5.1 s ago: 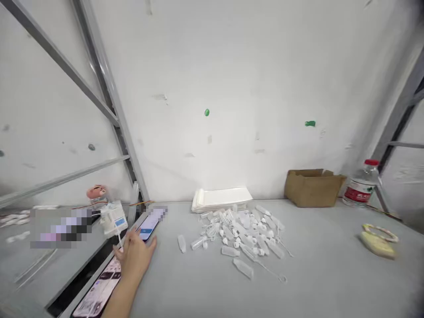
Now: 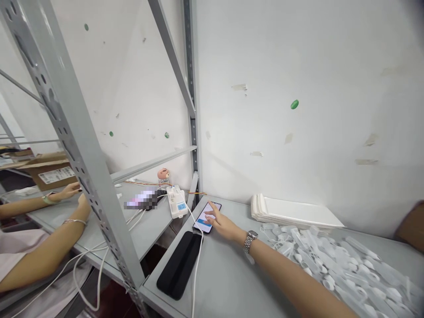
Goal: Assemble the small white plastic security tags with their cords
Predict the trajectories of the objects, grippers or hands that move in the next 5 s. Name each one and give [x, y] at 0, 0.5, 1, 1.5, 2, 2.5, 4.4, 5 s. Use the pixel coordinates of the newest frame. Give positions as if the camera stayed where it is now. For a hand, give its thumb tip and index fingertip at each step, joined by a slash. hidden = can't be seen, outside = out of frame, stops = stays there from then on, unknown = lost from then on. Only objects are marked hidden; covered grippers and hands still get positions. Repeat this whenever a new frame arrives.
right hand: [209, 217]/[208, 201] [234, 196]/[233, 190] [306, 202]/[286, 190] [342, 273]/[317, 249] [353, 296]/[332, 281] [353, 295]/[336, 282] [350, 239]/[319, 224] [353, 241]/[319, 225]

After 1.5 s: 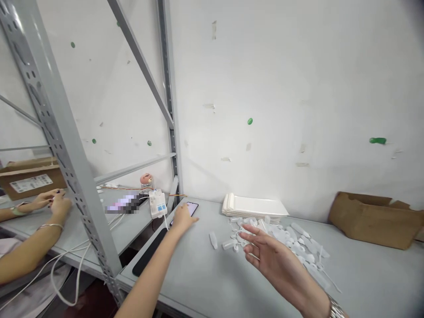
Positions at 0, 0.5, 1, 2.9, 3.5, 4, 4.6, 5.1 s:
translucent white plastic tag body: hidden hidden hidden [280, 283] [280, 283] [280, 283] [277, 283] [252, 230]
left hand: [200, 222]/[194, 209] [181, 211]/[178, 209] [190, 207]/[188, 204] unknown
right hand: [253, 236]/[245, 224] [261, 251]/[254, 245] [263, 251]/[256, 245] [276, 219]/[263, 212] [277, 220]/[262, 213] [280, 218]/[263, 211] [282, 291]/[279, 284] [261, 236]/[261, 237]

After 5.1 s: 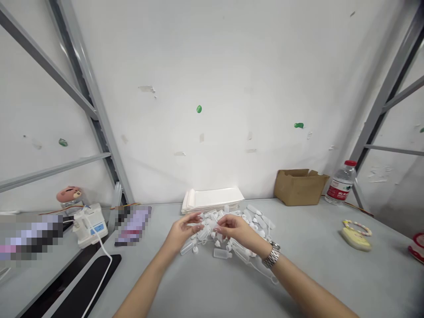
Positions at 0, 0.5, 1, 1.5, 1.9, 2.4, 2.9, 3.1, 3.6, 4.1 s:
translucent white plastic tag body: [207, 228] [193, 219] [190, 222] [195, 226] [194, 225] [195, 226] [211, 234] [212, 235] stops
left hand: [201, 222]/[201, 213] [193, 215]/[198, 213] [189, 214]/[193, 214] [195, 217]/[200, 218] [195, 217]/[200, 218] [196, 217]/[198, 218] [216, 237]/[216, 229] [218, 240]/[216, 233] [218, 243]/[215, 237] [217, 243]/[216, 238]
right hand: [216, 231]/[218, 231] [220, 224]/[218, 227] [231, 241]/[228, 240] [218, 243]/[214, 239] [218, 237]/[215, 236] [219, 232]/[217, 235] [223, 226]/[224, 228] [221, 228]/[222, 230] [218, 232]/[219, 234] [222, 233]/[217, 236]

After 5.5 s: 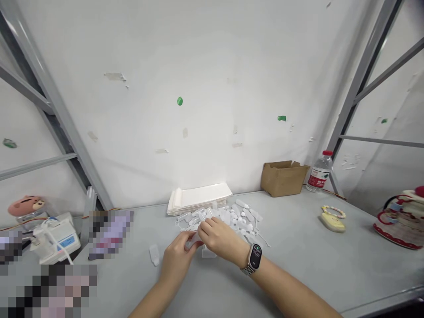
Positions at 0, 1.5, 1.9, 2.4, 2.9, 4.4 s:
translucent white plastic tag body: [193, 239] [199, 233] [197, 233] [192, 237] [193, 235] [193, 233]
left hand: [198, 239]/[197, 236] [203, 237]/[197, 223] [202, 237]/[199, 225] [195, 239]/[197, 227] [195, 239]/[197, 227] [193, 230]/[195, 221]
right hand: [203, 235]/[203, 237] [203, 225]/[205, 228] [203, 228]/[197, 227] [198, 232]/[197, 232] [196, 237]/[197, 234] [209, 231]/[201, 230]

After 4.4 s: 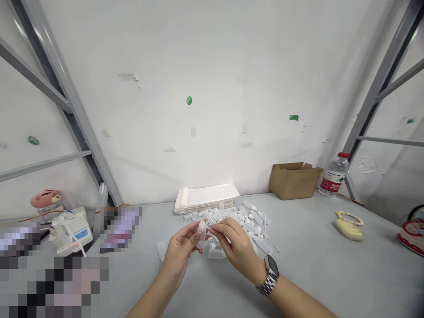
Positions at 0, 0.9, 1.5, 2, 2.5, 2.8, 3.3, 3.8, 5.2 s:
left hand: [202, 229]/[203, 220] [202, 231]/[203, 222] [204, 233]/[203, 218] [202, 231]/[201, 219] [201, 232]/[203, 223] [202, 231]/[203, 224] [203, 232]/[204, 223] [205, 236]/[204, 223] [207, 238]/[203, 219]
right hand: [217, 232]/[209, 230] [214, 231]/[208, 229] [218, 233]/[207, 226] [217, 234]/[205, 232] [215, 236]/[205, 234] [214, 232]/[209, 231] [214, 229]/[209, 231] [214, 229]/[209, 231] [212, 226]/[212, 222]

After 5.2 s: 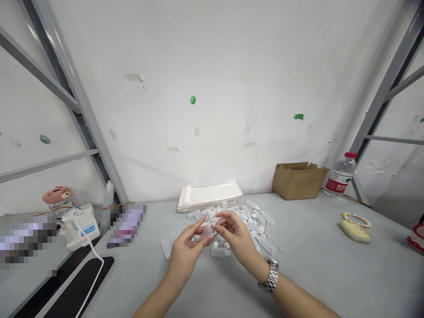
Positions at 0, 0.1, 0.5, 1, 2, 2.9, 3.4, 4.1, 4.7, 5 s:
translucent white plastic tag body: [207, 232] [207, 233] [209, 235] [210, 231] [208, 235] [209, 231] [177, 211] [191, 217] [206, 227] [213, 229]
left hand: [210, 236]/[206, 217] [210, 236]/[203, 215] [212, 237]/[205, 214] [212, 237]/[211, 221] [210, 238]/[198, 218] [206, 233]/[208, 221] [178, 212]/[175, 205] [191, 218]/[190, 209] [208, 230]/[209, 219] [212, 235]/[213, 222]
right hand: [215, 224]/[215, 220] [215, 226]/[212, 222] [213, 231]/[209, 229] [217, 222]/[213, 221] [213, 230]/[210, 229] [214, 227]/[208, 226] [218, 228]/[215, 225] [212, 235]/[212, 235] [222, 214]/[220, 216] [219, 219]/[216, 221]

